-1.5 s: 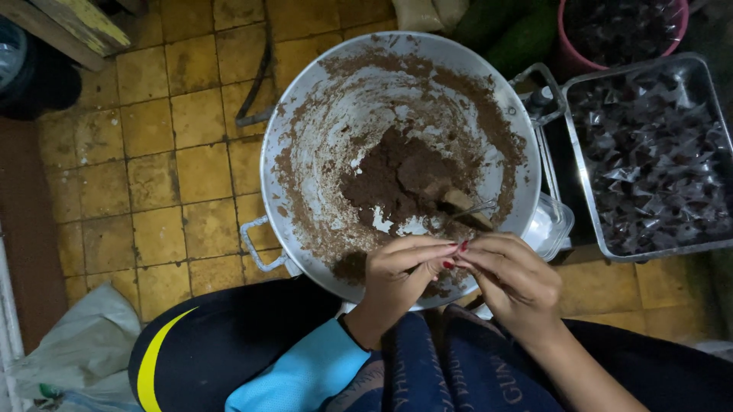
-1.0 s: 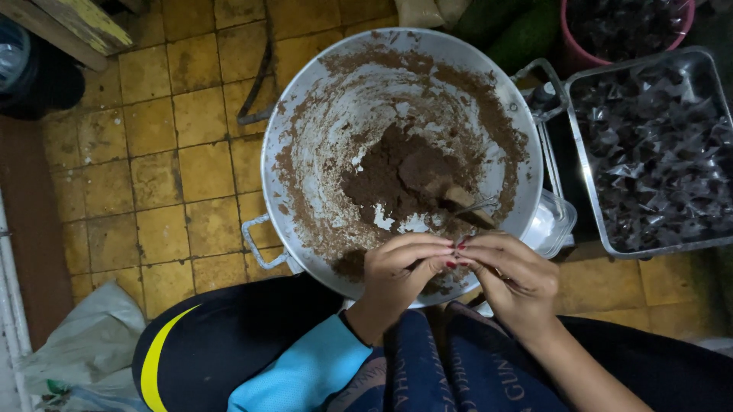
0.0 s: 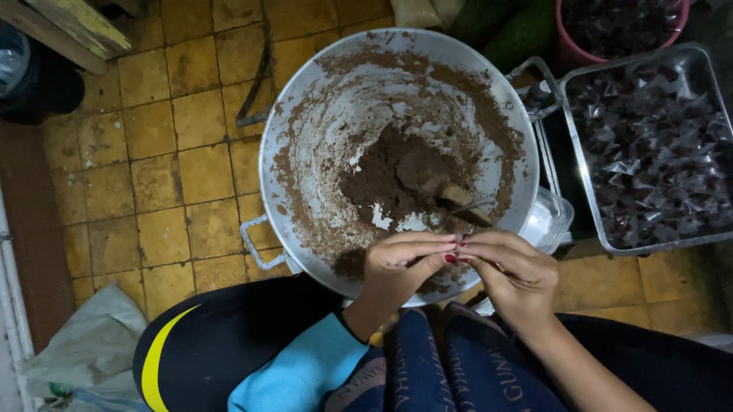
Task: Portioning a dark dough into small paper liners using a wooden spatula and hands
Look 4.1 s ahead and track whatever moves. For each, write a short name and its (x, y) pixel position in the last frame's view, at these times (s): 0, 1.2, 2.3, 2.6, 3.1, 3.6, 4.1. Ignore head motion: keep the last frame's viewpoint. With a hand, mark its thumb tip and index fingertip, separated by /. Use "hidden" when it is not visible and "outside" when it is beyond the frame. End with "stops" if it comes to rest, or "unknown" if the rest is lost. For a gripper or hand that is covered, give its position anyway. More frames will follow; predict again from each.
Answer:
left hand: (457, 254)/(456, 245) (448, 245)/(447, 235) (457, 249)/(452, 242) (455, 247)/(453, 241) (454, 248)/(452, 243) (448, 242)/(439, 211) (422, 241)/(427, 259)
right hand: (458, 252)/(459, 249) (454, 248)/(458, 234) (455, 246)/(456, 241) (458, 246)/(459, 245) (461, 246)/(457, 241) (492, 222)/(452, 213) (606, 221)/(574, 214)

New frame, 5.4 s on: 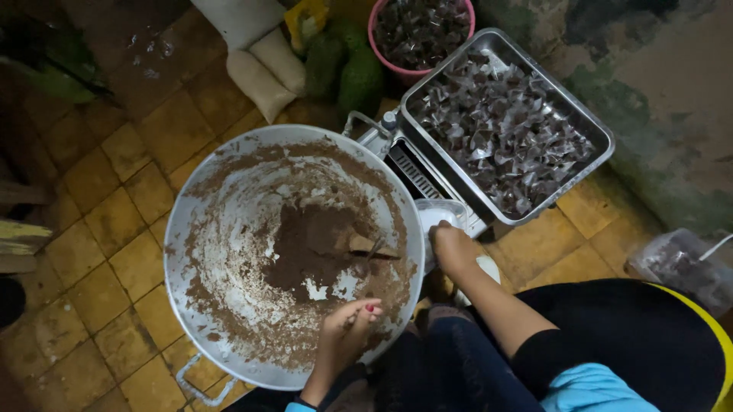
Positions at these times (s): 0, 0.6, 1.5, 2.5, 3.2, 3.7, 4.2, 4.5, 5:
clear plastic wrapper: hidden (368, 269) (341, 288) (281, 326) (285, 286) (286, 281) (291, 280) (288, 281) (310, 284)
metal spoon: (370, 255) (370, 255) (370, 255) (351, 282) (363, 274) (347, 292) (351, 287) (347, 284) (324, 265)
left hand: (368, 310)/(379, 302) (362, 312)/(353, 284) (326, 296)/(330, 292) (265, 324)/(280, 316) (276, 302)/(280, 280) (268, 296)/(275, 272) (277, 296)/(283, 273) (273, 296)/(279, 274) (288, 292)/(296, 273)
right hand: (439, 241)/(441, 240) (378, 280)/(375, 255) (450, 233)/(443, 212) (370, 294)/(355, 287) (394, 249)/(387, 253) (364, 299)/(353, 291) (362, 290)/(352, 287) (369, 261)/(360, 262) (374, 254)/(362, 254)

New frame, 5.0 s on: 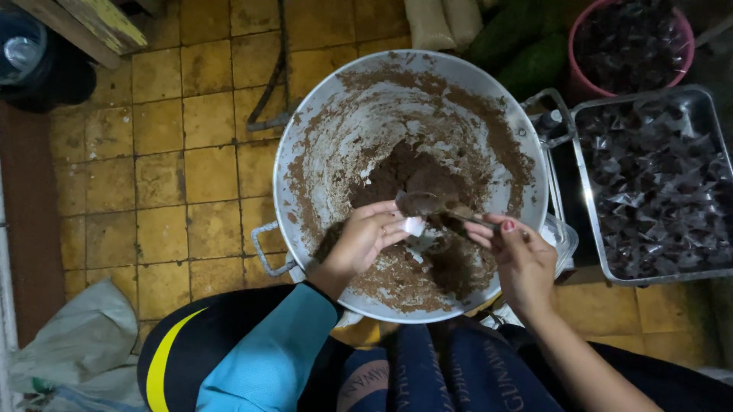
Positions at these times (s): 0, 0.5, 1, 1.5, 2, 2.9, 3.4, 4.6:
clear plastic wrapper: (411, 221) (407, 218) (412, 216) (407, 207) (404, 204) (399, 210) (415, 212) (441, 236)
metal spoon: (444, 211) (434, 224) (440, 224) (441, 231) (463, 224) (461, 229) (439, 243) (484, 238)
left hand: (391, 216)/(401, 203) (387, 211)/(398, 196) (390, 210)/(403, 196) (387, 210)/(402, 194) (384, 205)/(400, 190) (380, 216)/(394, 198) (395, 216)/(411, 199) (421, 232)/(442, 217)
right hand: (509, 227)/(493, 221) (481, 257)/(469, 247) (490, 265)/(477, 254) (477, 276)/(466, 267) (498, 235)/(488, 234) (508, 230)/(496, 223) (463, 278)/(453, 267) (482, 232)/(484, 211)

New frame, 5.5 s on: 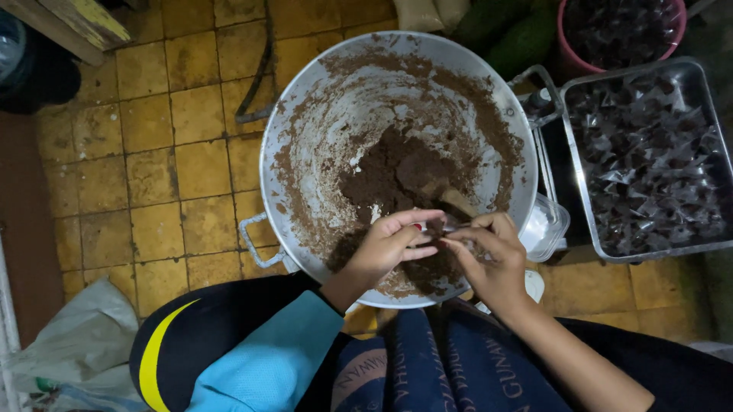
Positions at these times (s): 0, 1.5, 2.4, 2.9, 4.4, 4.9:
clear plastic wrapper: (434, 229) (442, 242) (446, 247) (446, 246) (441, 256) (445, 262)
left hand: (420, 232)/(440, 210) (444, 256)/(447, 234) (438, 257)/(445, 230) (442, 253)/(450, 230) (436, 252)/(440, 246) (440, 259)/(442, 252)
right hand: (447, 238)/(451, 234) (451, 243)/(458, 237) (443, 260)/(448, 233) (446, 251)/(445, 236) (446, 256)/(450, 254) (447, 258)/(450, 258)

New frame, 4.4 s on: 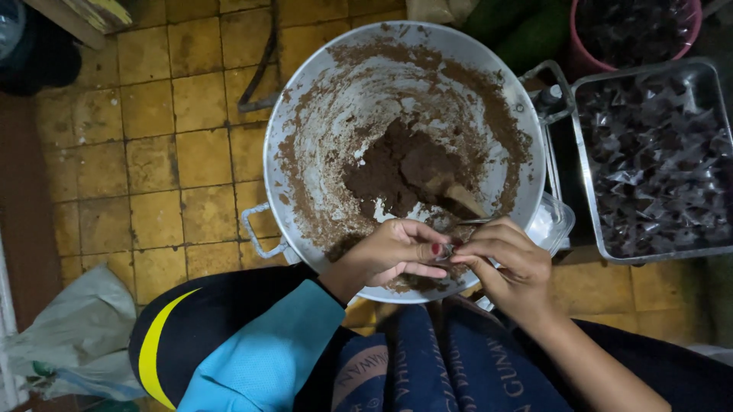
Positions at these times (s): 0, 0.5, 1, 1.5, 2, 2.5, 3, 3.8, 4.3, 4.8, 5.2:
clear plastic wrapper: (447, 252) (451, 258) (449, 261) (454, 234) (460, 241) (455, 245) (449, 244) (455, 242) (453, 234) (459, 238) (459, 220)
left hand: (441, 248)/(445, 242) (444, 255)/(446, 248) (447, 255)/(447, 249) (423, 225)/(424, 231) (464, 254)/(457, 235) (447, 235)/(445, 231) (446, 228)/(446, 226) (451, 240)/(446, 235) (448, 234)/(445, 232) (455, 248)/(457, 242) (443, 230)/(442, 223)
right hand: (453, 252)/(457, 251) (454, 254)/(456, 254) (448, 255)/(451, 255) (469, 235)/(473, 236) (463, 237)/(468, 236) (458, 238)/(453, 229) (450, 259)/(451, 222) (460, 246)/(461, 225) (451, 251)/(461, 222) (460, 246)/(467, 225) (470, 239)/(483, 224)

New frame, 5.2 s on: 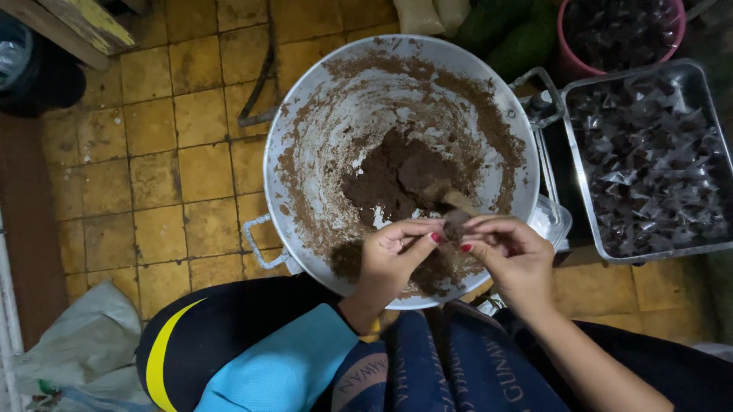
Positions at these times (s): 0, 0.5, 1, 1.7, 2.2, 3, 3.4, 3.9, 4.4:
clear plastic wrapper: (454, 225) (451, 234) (451, 226) (455, 231) (454, 234) (450, 239) (451, 239) (452, 244) (450, 247)
left hand: (438, 236)/(437, 229) (450, 247)/(440, 232) (445, 243)/(434, 211) (429, 248)/(443, 210) (434, 248)/(446, 220) (430, 242)/(444, 215) (435, 247)/(452, 224) (451, 259)/(454, 214) (447, 262)/(446, 207)
right hand: (465, 244)/(478, 229) (454, 249)/(460, 245) (460, 240)/(466, 236) (465, 238)/(464, 231) (468, 238)/(468, 235) (462, 246)/(462, 243) (460, 242)/(470, 236) (455, 250)/(469, 223) (450, 253)/(456, 231)

